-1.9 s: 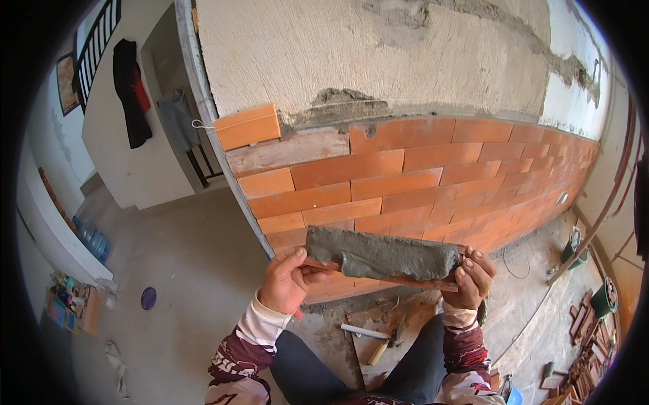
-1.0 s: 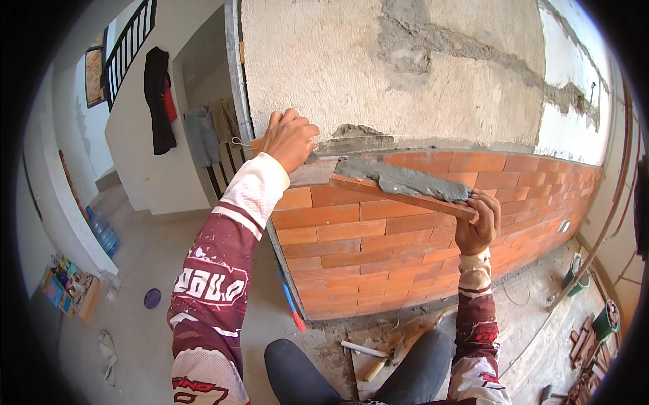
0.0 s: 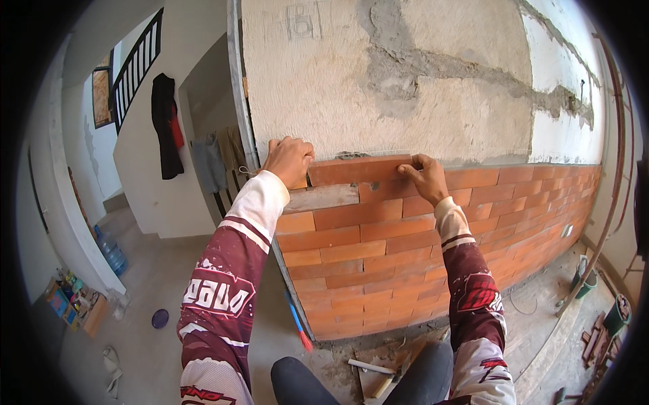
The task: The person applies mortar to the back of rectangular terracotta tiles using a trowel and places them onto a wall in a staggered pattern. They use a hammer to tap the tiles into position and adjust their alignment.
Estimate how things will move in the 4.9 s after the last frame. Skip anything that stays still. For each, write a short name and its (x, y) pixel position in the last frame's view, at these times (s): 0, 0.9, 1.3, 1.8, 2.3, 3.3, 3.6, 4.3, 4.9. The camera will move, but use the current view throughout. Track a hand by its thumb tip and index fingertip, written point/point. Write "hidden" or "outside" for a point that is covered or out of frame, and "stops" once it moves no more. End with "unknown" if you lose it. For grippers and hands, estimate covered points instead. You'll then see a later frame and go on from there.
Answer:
left hand: (308, 158)/(308, 160) (302, 174)/(300, 162) (307, 170)/(306, 162) (304, 171)/(302, 161) (304, 170)/(300, 161) (309, 185)/(302, 160) (308, 187)/(302, 160) (307, 186)/(302, 160) (299, 182)/(302, 159)
right hand: (400, 167)/(410, 165) (396, 160)/(404, 160) (399, 165)/(405, 161) (399, 169)/(406, 159) (398, 171)/(405, 162) (396, 174)/(404, 170) (400, 180)/(403, 170) (401, 182)/(403, 169) (413, 186)/(410, 168)

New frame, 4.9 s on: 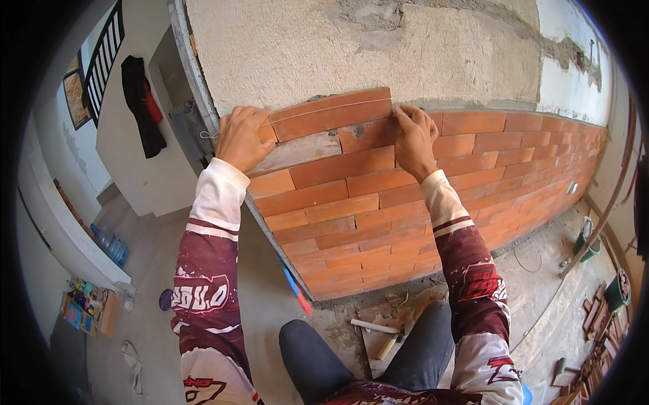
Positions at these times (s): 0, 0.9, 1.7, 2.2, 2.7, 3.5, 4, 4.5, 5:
hammer with white handle: (378, 328) (378, 328) (378, 328) (378, 328) (371, 329) (373, 299) (424, 249) (438, 165) (423, 162)
trowel with wooden handle: (391, 341) (391, 341) (404, 320) (473, 295) (465, 328) stops
left hand: (268, 139)/(269, 111) (251, 111)/(250, 111) (253, 106)/(251, 110) (268, 115)/(264, 114) (256, 135)/(251, 122) (283, 136)/(273, 112) stops
right hand: (404, 132)/(399, 110) (396, 297)/(398, 293) (391, 334)/(400, 329) (480, 301)/(484, 300) (382, 339)/(393, 330) (383, 327)/(380, 325) (445, 275)/(445, 269) (463, 213)/(481, 209) (446, 206)/(465, 202)

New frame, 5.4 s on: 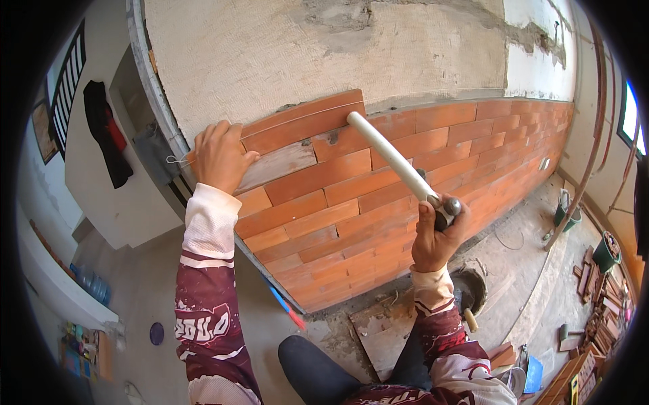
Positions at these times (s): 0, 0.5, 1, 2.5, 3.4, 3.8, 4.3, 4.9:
hammer with white handle: (400, 165) (389, 165) (415, 151) (322, 193) (363, 340) (352, 332) (344, 318) (352, 318)
left hand: (253, 156)/(240, 127) (254, 155)/(242, 128) (257, 152)/(245, 127) (247, 158)/(242, 126) (226, 176)/(232, 152) (333, 322)/(328, 314) (357, 330)/(354, 328) (361, 336)/(359, 335)
right hand: (424, 206)/(444, 197) (426, 208)/(444, 200) (453, 198)/(471, 191) (369, 225)/(389, 212) (381, 334)/(386, 335) (372, 329)/(372, 332) (366, 332)/(360, 333) (376, 329)/(371, 331)

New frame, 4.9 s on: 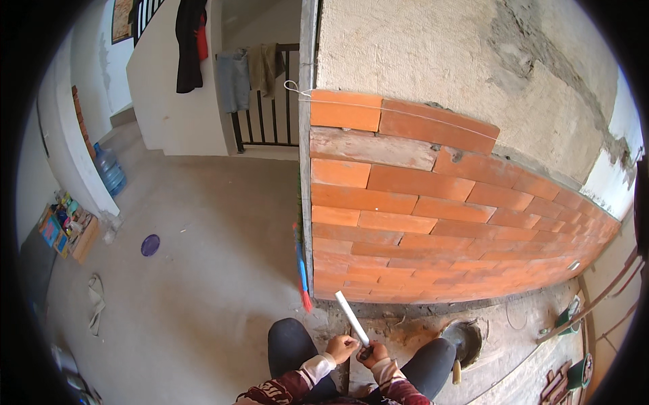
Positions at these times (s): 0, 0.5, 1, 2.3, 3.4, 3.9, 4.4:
hammer with white handle: (354, 322) (355, 344) stops
left hand: (356, 343)/(354, 341) (312, 339)/(299, 319) (306, 337)/(296, 321) (373, 98)/(366, 98) stops
right hand: (369, 342)/(363, 342) (369, 352)/(373, 353) (380, 336)/(388, 328) (429, 342)/(443, 336) (424, 338)/(439, 332) (482, 191)/(493, 178) (479, 155)/(482, 150)

